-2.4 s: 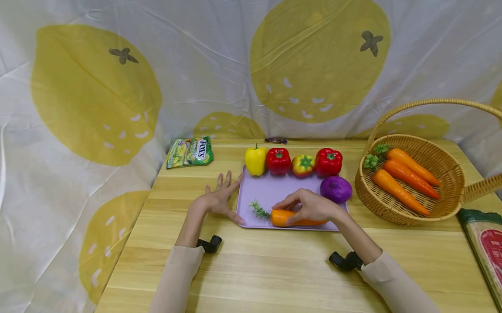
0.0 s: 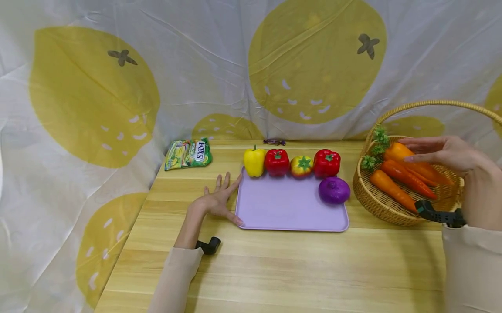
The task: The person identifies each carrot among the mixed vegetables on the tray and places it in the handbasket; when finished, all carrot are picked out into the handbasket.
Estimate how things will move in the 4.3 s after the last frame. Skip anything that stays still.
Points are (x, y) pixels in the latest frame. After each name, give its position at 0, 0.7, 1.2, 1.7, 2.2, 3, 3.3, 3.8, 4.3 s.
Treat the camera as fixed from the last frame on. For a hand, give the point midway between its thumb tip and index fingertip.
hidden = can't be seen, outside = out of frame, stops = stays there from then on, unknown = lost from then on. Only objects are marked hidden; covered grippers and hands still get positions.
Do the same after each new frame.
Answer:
orange carrot with green leaves: (418, 164) (421, 166) (418, 168) (416, 170) (412, 175) (409, 181) stops

